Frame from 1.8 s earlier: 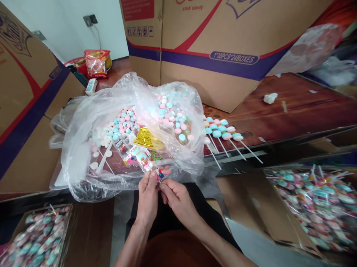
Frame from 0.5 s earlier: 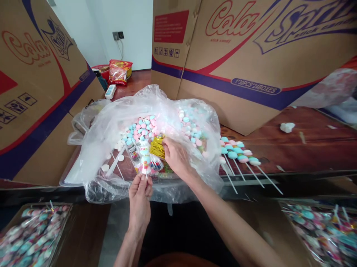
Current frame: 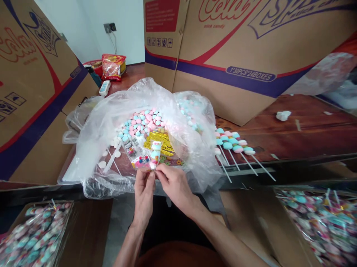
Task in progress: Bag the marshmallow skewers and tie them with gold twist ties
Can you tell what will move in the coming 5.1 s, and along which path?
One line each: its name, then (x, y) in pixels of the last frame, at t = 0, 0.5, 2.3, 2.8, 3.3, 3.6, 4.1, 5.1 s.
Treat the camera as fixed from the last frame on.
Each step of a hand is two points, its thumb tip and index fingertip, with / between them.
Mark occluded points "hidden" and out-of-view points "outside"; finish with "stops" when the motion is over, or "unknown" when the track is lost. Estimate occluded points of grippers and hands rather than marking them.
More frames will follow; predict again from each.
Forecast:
bagged marshmallow skewer: (155, 154) (160, 155) (148, 187) (285, 192) hidden hidden hidden hidden
clear printed candy bag: hidden hidden hidden hidden (130, 152) (163, 175) (175, 177) (180, 169)
gold twist tie: (153, 170) (159, 170) hidden (277, 212) hidden hidden hidden hidden
right hand: (157, 171)/(154, 176) (163, 171)/(163, 176) (169, 184)/(166, 188) (260, 215)/(251, 215) unknown

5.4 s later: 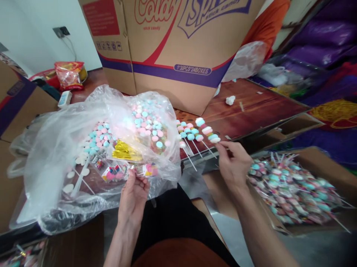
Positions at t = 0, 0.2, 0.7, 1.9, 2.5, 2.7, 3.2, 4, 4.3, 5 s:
marshmallow skewer: (208, 132) (183, 161) (171, 178) (144, 180) (138, 180) (140, 180) (138, 182) (121, 175) (110, 180) (98, 176)
clear printed candy bag: (137, 171) (135, 168) (134, 173) (134, 176) (130, 175) (130, 175) (129, 176) (119, 173) (108, 179) (96, 173)
left hand: (132, 167)/(136, 172) (130, 166)/(134, 173) (128, 171)/(131, 174) (128, 174)/(136, 174) (127, 176)/(129, 173) (130, 176)/(131, 173) (129, 177)/(129, 176) (131, 182)/(136, 180) (124, 187)/(129, 182) (100, 189)/(102, 193)
right hand: (217, 145)/(214, 147) (203, 170)/(199, 173) (198, 186)/(189, 186) (164, 187)/(158, 191) (158, 191)/(153, 197) (157, 190)/(153, 198) (154, 192)/(151, 201) (143, 195)/(148, 210) (130, 190)/(133, 199) (134, 145)/(130, 142)

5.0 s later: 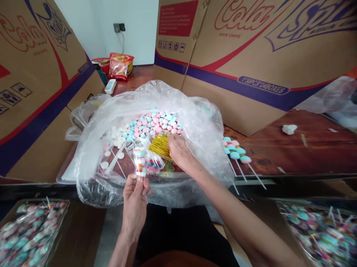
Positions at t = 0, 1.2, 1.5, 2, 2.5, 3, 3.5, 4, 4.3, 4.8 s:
marshmallow skewer: (140, 162) (174, 165) (173, 168) (170, 164) (171, 164) (169, 182) (174, 173) outside hidden hidden
clear printed candy bag: (140, 159) (175, 163) (173, 165) (170, 162) (172, 162) (169, 180) (173, 169) outside hidden hidden
clear printed candy bag: hidden hidden hidden hidden hidden hidden hidden (136, 156) (136, 154) (158, 173)
gold twist tie: hidden (169, 184) (171, 185) (169, 179) (172, 181) (172, 191) (179, 195) hidden hidden hidden
left hand: (144, 176)/(140, 180) (171, 182)/(166, 185) (175, 182)/(170, 187) (173, 182)/(167, 182) (175, 182)/(169, 184) (150, 185)/(163, 200) (181, 192)/(176, 196) (135, 155)/(132, 157) (136, 153)/(132, 152) (154, 164)/(148, 162)
right hand: (173, 143)/(168, 140) (173, 182)/(176, 188) (176, 182)/(180, 189) (173, 181)/(177, 189) (179, 188)/(170, 187) (179, 188)/(175, 197) (183, 206)/(181, 217) (340, 233)/(327, 235) (246, 200)/(242, 195) (171, 190)/(172, 182)

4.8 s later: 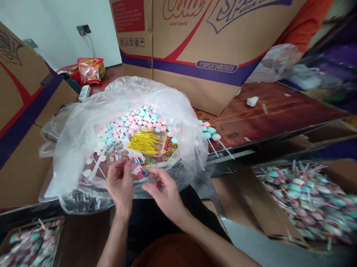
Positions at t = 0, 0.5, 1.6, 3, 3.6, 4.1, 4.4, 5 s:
marshmallow skewer: (211, 131) (211, 131) (211, 131) (181, 169) (179, 174) (175, 178) stops
clear printed candy bag: (134, 169) (151, 170) (173, 168) (150, 165) (143, 166) (141, 167) stops
left hand: (129, 162)/(126, 161) (152, 168)/(150, 170) (167, 164)/(165, 170) (151, 163)/(148, 165) (141, 163)/(141, 167) stops
right hand: (148, 181)/(148, 174) (164, 172)/(172, 187) (192, 162)/(197, 181) (197, 181)/(194, 184) (195, 184)/(193, 188) (194, 188)/(192, 192) (190, 189)/(188, 193) (189, 187)/(187, 195)

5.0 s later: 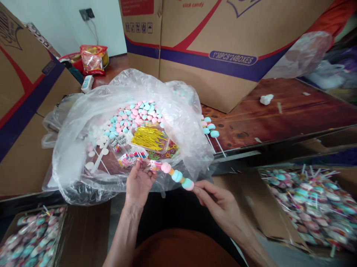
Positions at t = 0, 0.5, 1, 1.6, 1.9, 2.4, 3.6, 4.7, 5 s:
marshmallow skewer: (177, 177) (174, 178) (171, 178) (164, 148) (163, 145) (164, 149) (169, 154) (172, 176) (170, 180)
clear printed candy bag: (143, 165) (141, 164) (139, 168) (142, 171) (146, 172) (146, 168) (141, 167) stops
left hand: (141, 159)/(144, 162) (150, 164)/(146, 166) (150, 168)/(144, 171) (154, 169)/(149, 170) (156, 174)/(153, 174) (149, 171)/(147, 174) (137, 163)/(138, 167) (135, 162)/(135, 165) (133, 163)/(134, 165)
right hand: (194, 186)/(190, 194) (190, 189)/(186, 196) (189, 189)/(184, 195) (160, 173)/(163, 171) (159, 167)/(160, 167) (161, 167)/(162, 177) (174, 171)/(176, 183) (196, 191)/(185, 189) (195, 194)/(185, 194)

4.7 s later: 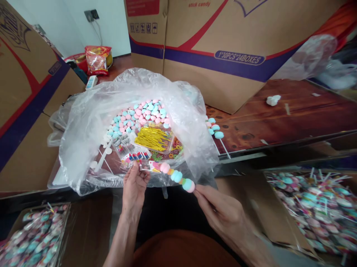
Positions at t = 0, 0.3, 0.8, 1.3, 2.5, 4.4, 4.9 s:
marshmallow skewer: (177, 177) (174, 181) (169, 181) (159, 173) (148, 158) (152, 153) (148, 153)
clear printed candy bag: (141, 165) (143, 167) (146, 167) (147, 163) (147, 156) (153, 150) (149, 150)
left hand: (138, 162)/(139, 165) (137, 163)/(137, 165) (145, 162)/(148, 165) (152, 164)/(154, 165) (159, 168)/(165, 169) (148, 168)/(147, 168) (146, 168)/(145, 175)
right hand: (200, 192)/(189, 191) (199, 196)/(189, 195) (187, 191)/(181, 193) (178, 187)/(171, 189) (165, 185)/(168, 199) (152, 167)/(154, 173) (150, 169)/(152, 174)

